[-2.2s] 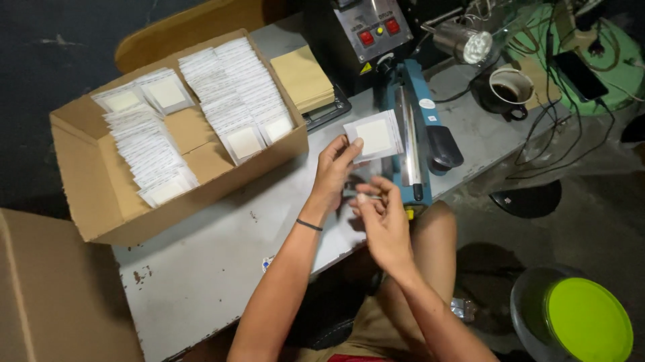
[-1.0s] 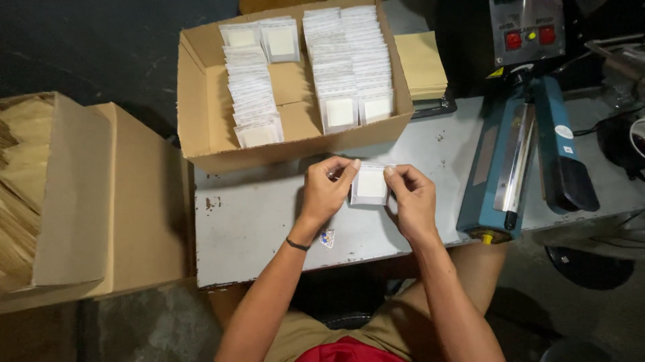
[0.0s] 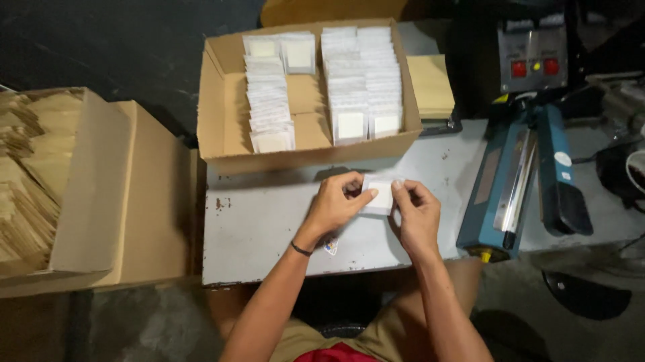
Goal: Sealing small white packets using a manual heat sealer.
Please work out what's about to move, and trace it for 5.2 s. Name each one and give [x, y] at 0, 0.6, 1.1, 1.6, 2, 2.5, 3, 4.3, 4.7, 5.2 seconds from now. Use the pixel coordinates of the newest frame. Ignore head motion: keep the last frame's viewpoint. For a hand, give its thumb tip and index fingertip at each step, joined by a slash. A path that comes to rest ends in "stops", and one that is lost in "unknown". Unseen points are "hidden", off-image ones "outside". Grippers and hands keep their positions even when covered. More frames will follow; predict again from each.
small white packets (first pair): [378, 195] [369, 159] [350, 127] [349, 132] stops
left hand: [372, 193]/[367, 188] [354, 167]/[352, 157] [336, 131]/[334, 129] [335, 135]/[331, 128] [335, 142]/[328, 138] [334, 146]/[327, 144] [335, 146]/[327, 144] [324, 80]/[317, 81] [299, 69]/[315, 82] [299, 49]/[315, 60]
right hand: [392, 185]/[391, 190] [369, 166]/[375, 165] [360, 133]/[359, 128] [360, 133]/[360, 128] [362, 127]/[362, 122] [364, 124]/[366, 121] [346, 134]/[351, 148] [333, 114]/[340, 121] [306, 71]/[301, 55] [296, 58]/[293, 46]

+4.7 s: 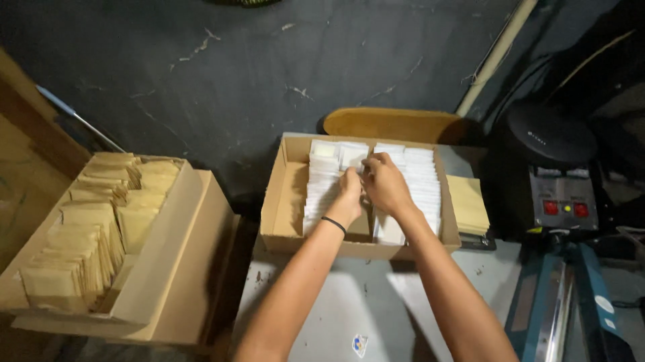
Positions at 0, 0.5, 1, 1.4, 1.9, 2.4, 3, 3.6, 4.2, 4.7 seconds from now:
small white packets (second pair): [353, 157] [349, 152] [347, 150] [348, 149] [348, 149] [375, 148] [417, 246] [445, 293] [476, 298] [490, 300]
left hand: [355, 169]/[366, 181] [360, 155]/[369, 164] [355, 150]/[363, 158] [352, 148]/[358, 154] [351, 141]/[362, 148] [372, 147]/[361, 150] [416, 242]/[407, 229] [449, 288]/[440, 275] [477, 288]/[468, 291] [497, 296]/[487, 294]
right hand: [367, 176]/[364, 163] [357, 162]/[356, 153] [357, 165]/[354, 148] [357, 164]/[354, 147] [355, 163]/[357, 160] [392, 139]/[391, 139] [442, 236]/[439, 243] [478, 294]/[468, 302] [521, 318]/[501, 322] [511, 321]/[503, 324]

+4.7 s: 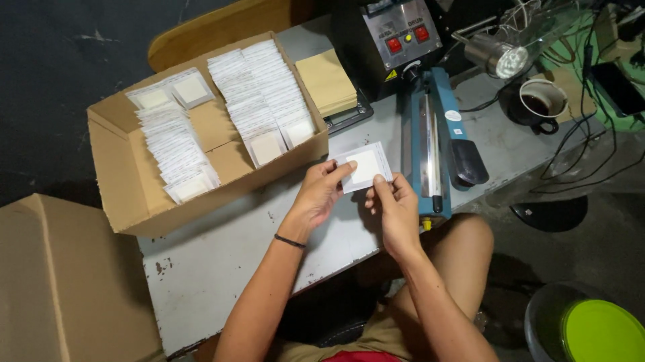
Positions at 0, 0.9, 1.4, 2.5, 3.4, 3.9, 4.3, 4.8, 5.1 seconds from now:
small white packets (second pair): [364, 167] [408, 144] [410, 147] stops
blue heat sealer arm with black handle: [456, 126] [456, 126] [456, 126] [456, 126] [452, 133] [445, 145] stops
left hand: [359, 163]/[356, 164] [406, 138]/[403, 140] [408, 143]/[400, 149] [409, 142]/[400, 149] [406, 144]/[398, 150] [413, 143]/[402, 149] [413, 143]/[403, 149] [412, 143]/[400, 150] [408, 136]/[406, 146]
right hand: [378, 178]/[374, 184] [413, 198]/[449, 174] [413, 197]/[450, 173] [414, 203]/[450, 177] [433, 204]/[461, 178] [424, 213]/[451, 193] [423, 214]/[450, 194] [419, 213]/[449, 198] [418, 213]/[448, 200]

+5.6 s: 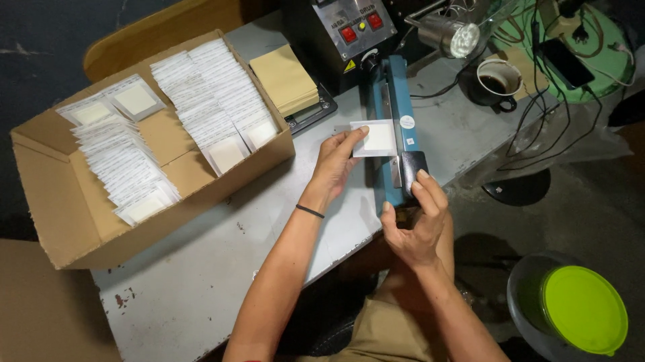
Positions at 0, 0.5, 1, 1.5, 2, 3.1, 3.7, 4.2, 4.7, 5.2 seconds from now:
small white packets (second pair): [374, 138] [374, 138] [366, 141] [352, 143] [357, 137] [363, 133] [374, 137] stops
blue heat sealer arm with black handle: [408, 132] [416, 113] stops
left hand: [370, 128]/[364, 140] [369, 131]/[360, 143] [358, 137]/[350, 146] [347, 147]/[347, 130] [331, 131]/[335, 110] [351, 128]/[352, 137] [364, 137]/[359, 149] stops
right hand: [386, 203]/[413, 185] [401, 187]/[441, 157] [413, 201]/[447, 196] [359, 156]/[361, 145] [365, 142]/[365, 144] [382, 188]/[373, 191] [376, 195]/[412, 166] [378, 197]/[414, 170] [379, 198]/[416, 171] [394, 201]/[461, 149]

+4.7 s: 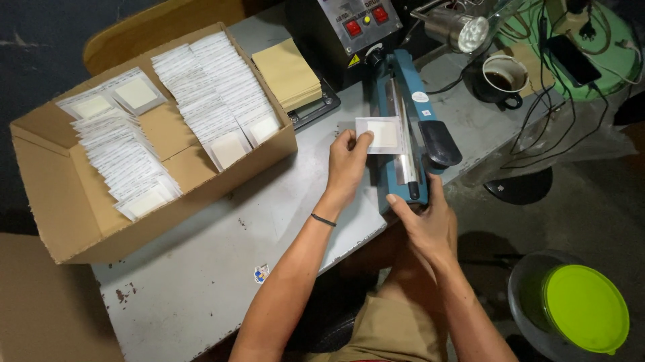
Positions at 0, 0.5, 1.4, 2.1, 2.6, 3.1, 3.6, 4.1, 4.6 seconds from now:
small white packets (second pair): [379, 135] [378, 135] [379, 137] [379, 137] [381, 137] [381, 138] [381, 139] [363, 153] [295, 189]
blue heat sealer arm with black handle: [423, 107] [423, 107] [414, 126] [413, 129] [414, 129] [415, 128] [422, 107] stops
left hand: [369, 136]/[367, 145] [368, 137]/[367, 145] [368, 138]/[366, 146] [366, 125]/[371, 140] [341, 123]/[367, 142] [364, 126]/[374, 140] [369, 135]/[363, 148] [344, 150]/[339, 156] [292, 176]/[290, 169]
right hand: [384, 198]/[422, 170] [401, 200]/[470, 149] [396, 205]/[427, 178] [389, 207]/[423, 186] [390, 204]/[424, 186] [393, 204]/[428, 185] [411, 197]/[480, 158] [369, 192]/[372, 179] [300, 177]/[301, 181]

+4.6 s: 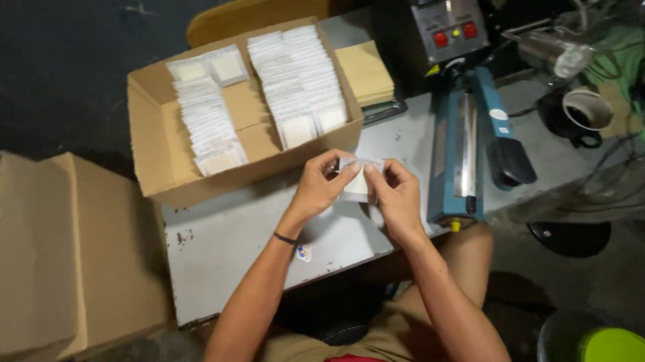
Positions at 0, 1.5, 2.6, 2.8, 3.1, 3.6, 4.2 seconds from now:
small white packets (second pair): [360, 179] [344, 170] [283, 129] [283, 130] [278, 134] [285, 131] [283, 128]
left hand: [361, 166]/[359, 160] [335, 173]/[331, 168] [270, 139]/[267, 137] [272, 142]/[265, 140] [269, 138]/[266, 141] [271, 146]/[267, 146] [270, 137]/[259, 136]
right hand: [367, 168]/[367, 172] [340, 180]/[345, 178] [295, 132]/[293, 124] [299, 132]/[297, 118] [281, 137]/[286, 141] [270, 145]/[298, 156] [274, 145]/[301, 154]

